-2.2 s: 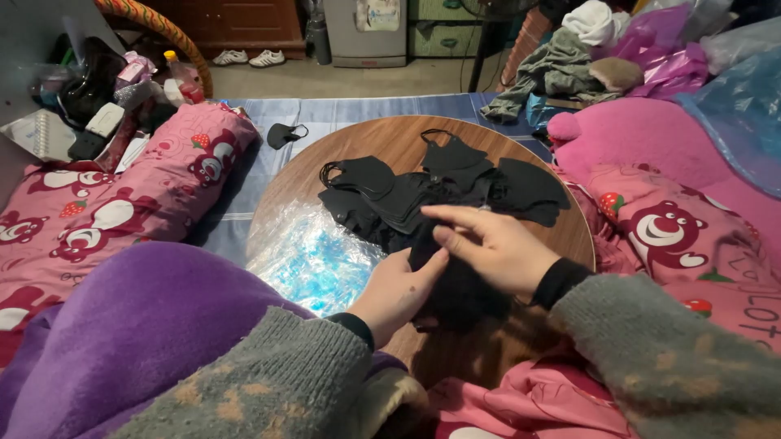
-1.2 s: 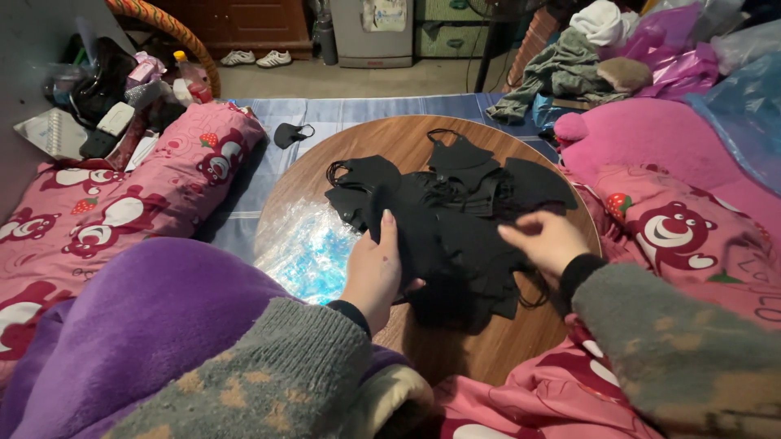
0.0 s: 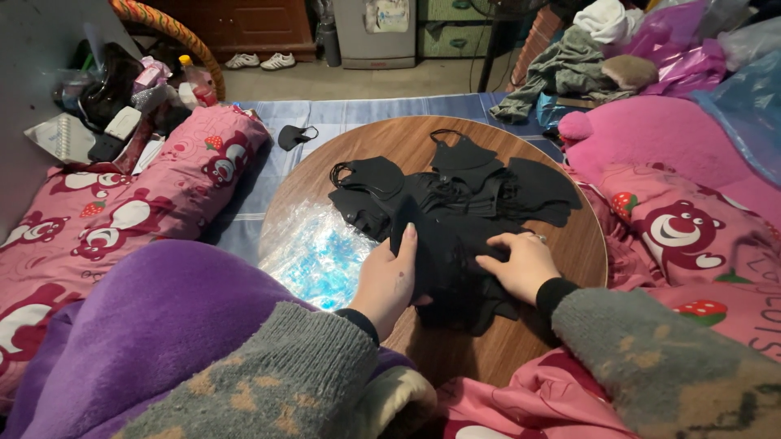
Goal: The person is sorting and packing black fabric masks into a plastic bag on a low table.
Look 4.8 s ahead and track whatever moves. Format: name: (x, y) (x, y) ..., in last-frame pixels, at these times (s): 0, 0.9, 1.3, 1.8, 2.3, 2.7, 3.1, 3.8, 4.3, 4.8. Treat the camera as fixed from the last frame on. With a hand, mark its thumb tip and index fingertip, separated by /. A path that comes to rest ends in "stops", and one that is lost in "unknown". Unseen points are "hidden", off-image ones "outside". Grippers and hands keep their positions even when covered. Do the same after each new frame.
stack of black masks: (422, 250) (415, 249) (414, 243) (437, 258) (451, 253) (444, 254) (414, 233) (411, 243) (415, 246) (417, 248)
black fabric mask: (482, 254) (461, 205) (462, 179) (463, 246) (456, 253) hidden hidden hidden hidden hidden
left hand: (413, 221)/(417, 242) (402, 213)/(409, 240) (403, 205)/(414, 234) (420, 200)/(464, 241) (458, 240)/(463, 259) (455, 237)/(454, 257) (420, 210)/(425, 228) (402, 225)/(399, 245) (412, 225)/(407, 245) (414, 224)/(410, 246)
right hand: (479, 258)/(491, 242) (496, 174)/(494, 167) (497, 168)/(503, 143) (457, 211)/(461, 193) (454, 211)/(461, 189) (447, 239)/(443, 210) (478, 240)/(477, 216) (491, 266)/(518, 247) (482, 265)/(510, 246) (519, 217)/(521, 210)

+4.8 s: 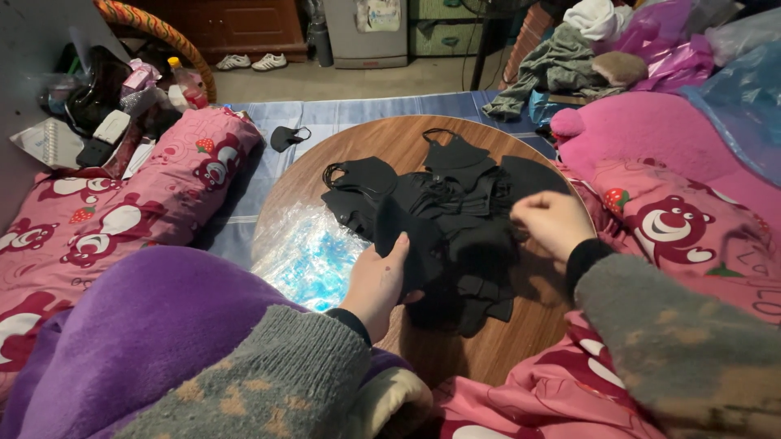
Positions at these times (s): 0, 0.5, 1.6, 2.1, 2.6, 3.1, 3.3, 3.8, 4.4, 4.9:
stack of black masks: (410, 248) (406, 249) (443, 258) (443, 262) (443, 265) (425, 236) (399, 226) (407, 245) (411, 251) (414, 251)
black fabric mask: (484, 244) (445, 202) (445, 258) hidden hidden hidden hidden hidden hidden hidden
left hand: (406, 224)/(403, 246) (383, 197)/(420, 229) (460, 245)/(451, 257) (462, 252)/(447, 269) (452, 250)/(446, 273) (427, 219)/(430, 240) (396, 206)/(401, 223) (395, 221)/(396, 240) (402, 227)/(402, 245) (407, 226)/(408, 246)
right hand: (511, 214)/(513, 207) (480, 184)/(484, 171) (439, 235)/(434, 180) (429, 241)/(419, 208) (428, 249)/(421, 200) (457, 235)/(451, 204) (466, 225)/(463, 217) (519, 215)/(533, 224) (496, 232)/(501, 218) (498, 216)/(499, 205)

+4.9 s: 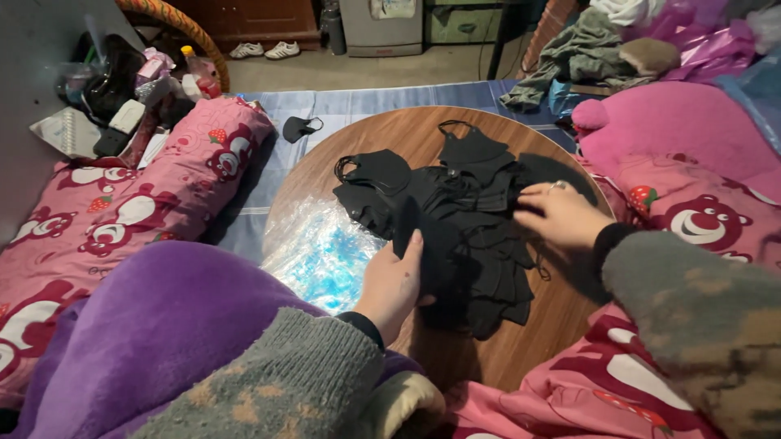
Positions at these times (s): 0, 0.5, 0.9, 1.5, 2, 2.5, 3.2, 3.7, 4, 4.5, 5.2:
stack of black masks: (428, 250) (433, 250) (434, 252) (429, 247) (447, 242) (425, 230) (457, 245) (457, 247) (453, 248) (429, 229) (417, 234)
small bunch of black masks: (556, 183) (545, 258) (541, 255) (561, 283) stops
black fabric mask: hidden hidden (537, 241) (539, 239) (495, 262) (473, 228) (466, 248) hidden hidden hidden hidden
left hand: (421, 225)/(421, 244) (422, 225)/(422, 241) (425, 226)/(423, 243) (421, 223)/(421, 242) (459, 225)/(458, 251) (444, 207)/(450, 231) (466, 216)/(474, 239) (465, 236)/(467, 255) (465, 230)/(463, 257) (427, 206)/(430, 229) (421, 210)/(418, 233)
right hand: (516, 213)/(517, 201) (521, 227)/(537, 240) (540, 256)/(572, 224) (557, 238)/(578, 226) (491, 250)/(500, 245) (497, 217)/(505, 211) (461, 224)/(466, 197) (460, 221)/(468, 196) (460, 226)/(448, 212) (499, 237)/(503, 208) (547, 250)/(566, 232)

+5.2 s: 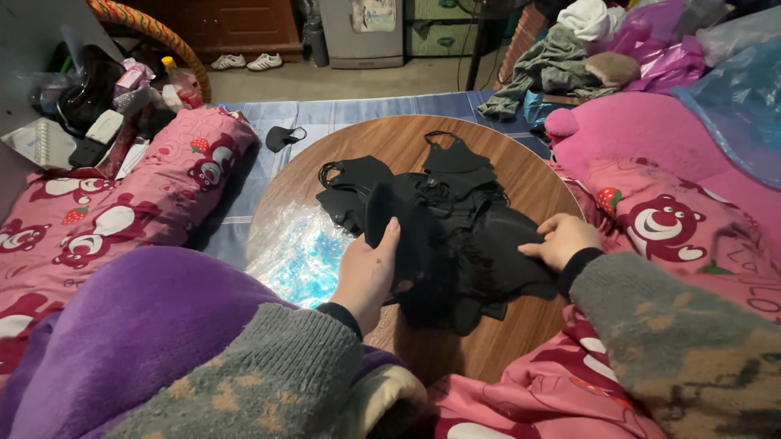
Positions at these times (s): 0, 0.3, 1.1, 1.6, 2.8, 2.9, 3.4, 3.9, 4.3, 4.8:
stack of black masks: (398, 235) (389, 236) (416, 233) (404, 238) (427, 242) (427, 245) (435, 262) (404, 232) (390, 233) (403, 236)
black fabric mask: (509, 248) (522, 241) (467, 251) (455, 206) (435, 245) hidden hidden hidden hidden hidden
left hand: (401, 212)/(399, 234) (385, 213)/(387, 232) (446, 232)/(442, 247) (410, 193)/(429, 224) (432, 213)/(437, 242) (434, 216)/(436, 242) (450, 242)/(436, 265) (408, 204)/(412, 230) (395, 203)/(400, 227) (404, 212)/(406, 235)
right hand: (523, 250)/(541, 233) (547, 221)/(559, 212) (469, 212)/(474, 200) (495, 179)/(496, 171) (443, 215)/(442, 204) (444, 217)/(440, 199) (416, 230)/(411, 202) (475, 237)/(469, 219) (503, 262)/(533, 229) (512, 263)/(548, 230)

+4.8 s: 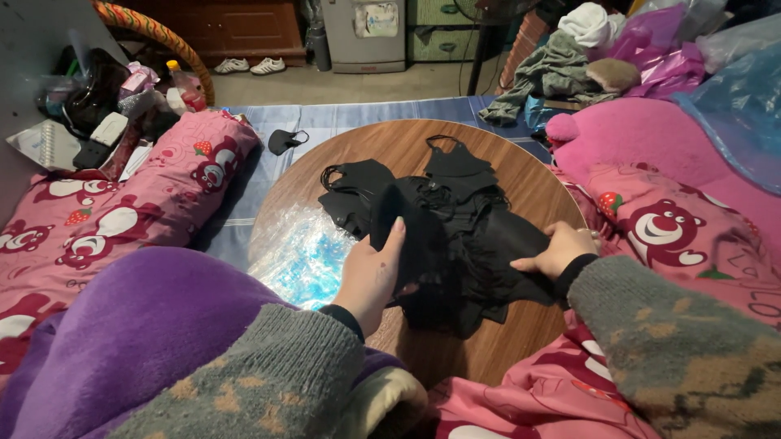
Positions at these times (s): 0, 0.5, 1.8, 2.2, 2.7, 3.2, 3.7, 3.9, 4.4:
stack of black masks: (405, 238) (410, 239) (411, 233) (415, 247) (443, 258) (445, 272) (438, 252) (405, 238) (410, 242)
black fabric mask: (510, 250) (512, 249) (456, 245) (451, 230) (447, 258) hidden hidden hidden hidden
left hand: (407, 214)/(408, 237) (406, 214)/(408, 238) (429, 218)/(428, 243) (420, 207)/(438, 246) (451, 246)/(451, 264) (457, 252)/(444, 279) (430, 232)/(431, 261) (406, 207)/(410, 238) (413, 219)/(411, 246)
right hand: (514, 266)/(549, 233) (525, 250)/(544, 228) (468, 218)/(476, 205) (462, 210)/(465, 198) (444, 220)/(450, 188) (421, 242)/(408, 212) (434, 245)/(442, 191) (473, 239)/(472, 219) (508, 257)/(547, 231)

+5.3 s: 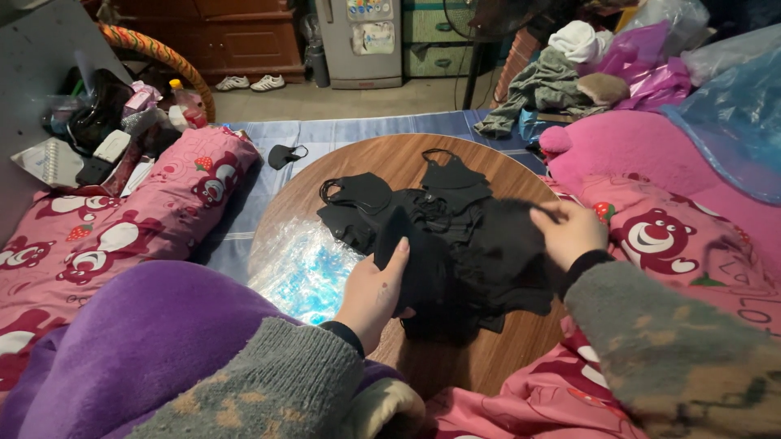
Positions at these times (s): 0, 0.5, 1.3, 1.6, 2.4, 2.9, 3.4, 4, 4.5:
stack of black masks: (412, 261) (421, 260) (412, 260) (434, 266) (445, 278) (440, 277) (411, 251) (446, 256) (456, 256)
black fabric mask: (510, 238) (468, 275) (470, 239) (446, 263) hidden hidden hidden hidden hidden
left hand: (411, 235)/(411, 259) (438, 248)/(434, 274) (403, 219)/(425, 256) (423, 219)/(444, 257) (455, 276)/(445, 291) (441, 266)/(437, 295) (420, 219)/(416, 249) (401, 223)/(406, 254) (357, 300)/(348, 301)
right hand: (532, 211)/(542, 205) (467, 246)/(465, 230) (477, 206)/(477, 189) (441, 234)/(441, 219) (433, 235)/(420, 200) (423, 255)/(419, 204) (462, 266)/(455, 223) (449, 217)/(448, 227) (455, 223)/(453, 224)

